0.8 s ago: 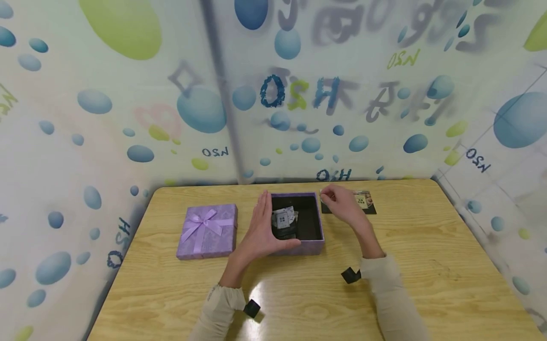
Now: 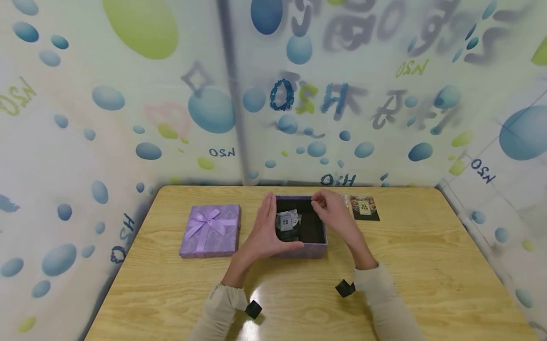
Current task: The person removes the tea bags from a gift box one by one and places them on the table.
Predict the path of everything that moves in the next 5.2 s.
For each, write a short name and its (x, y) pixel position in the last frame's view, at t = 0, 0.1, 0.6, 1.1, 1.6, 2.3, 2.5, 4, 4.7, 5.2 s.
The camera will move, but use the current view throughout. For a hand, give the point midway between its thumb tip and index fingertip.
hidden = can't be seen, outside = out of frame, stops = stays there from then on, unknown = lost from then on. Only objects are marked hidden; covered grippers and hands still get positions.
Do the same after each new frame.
right hand: (307, 203) (303, 205) (286, 218) (288, 229) (289, 232) (289, 228) (288, 227) (287, 222) (288, 220) (288, 217)

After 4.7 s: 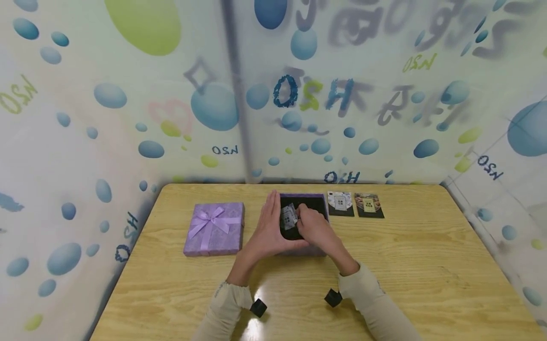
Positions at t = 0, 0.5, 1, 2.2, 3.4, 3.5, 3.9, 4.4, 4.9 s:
white and black tea bag: (290, 219) (290, 218) (291, 218) (300, 206) (321, 195) (325, 193) (333, 191) (345, 189) (357, 187)
right hand: (292, 218) (292, 216) (294, 216) (309, 205) (331, 195) (334, 194) (343, 191) (354, 188) (367, 186)

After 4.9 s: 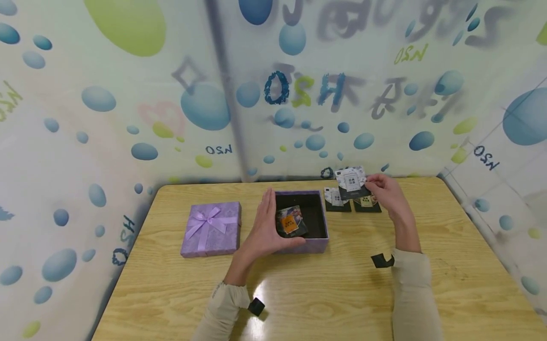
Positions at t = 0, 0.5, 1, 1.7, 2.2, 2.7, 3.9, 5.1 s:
white and black tea bag: (352, 183) (364, 183) (373, 185) (386, 191) (392, 195) (392, 198) stops
right hand: (362, 181) (372, 181) (382, 183) (396, 189) (403, 193) (403, 197) (410, 189) (328, 182)

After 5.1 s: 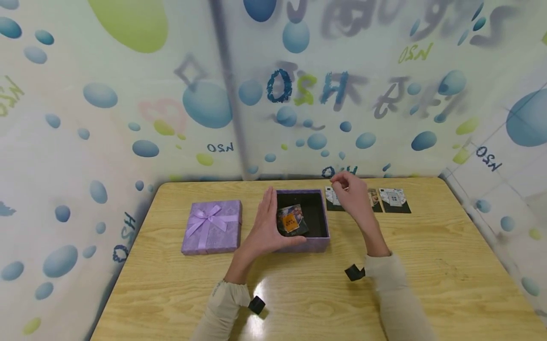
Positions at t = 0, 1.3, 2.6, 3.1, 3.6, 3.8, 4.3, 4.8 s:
orange-label tea bag: (292, 222) (288, 221) (288, 225) (286, 225) (286, 226) (287, 224) (289, 217) (300, 211)
right hand: (330, 182) (290, 220) (289, 223) (291, 221) (289, 219) (286, 217) (291, 207) (306, 200)

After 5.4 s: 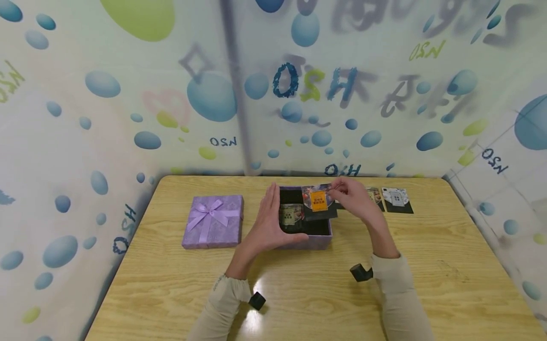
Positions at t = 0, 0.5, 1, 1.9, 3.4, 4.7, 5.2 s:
orange-label tea bag: (319, 202) (332, 201) (352, 204) (346, 225) stops
right hand: (326, 191) (338, 192) (361, 198) (353, 218) (342, 203) (292, 207) (293, 223)

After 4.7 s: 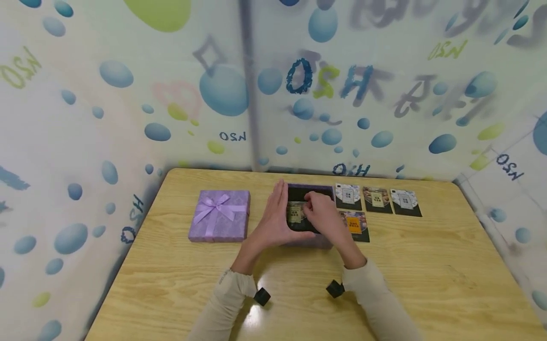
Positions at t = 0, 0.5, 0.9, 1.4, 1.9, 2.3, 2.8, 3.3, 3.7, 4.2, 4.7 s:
right hand: (300, 205) (300, 221) (299, 220) (298, 212) (297, 207) (296, 208) (295, 208) (292, 207) (291, 205) (299, 200) (307, 201)

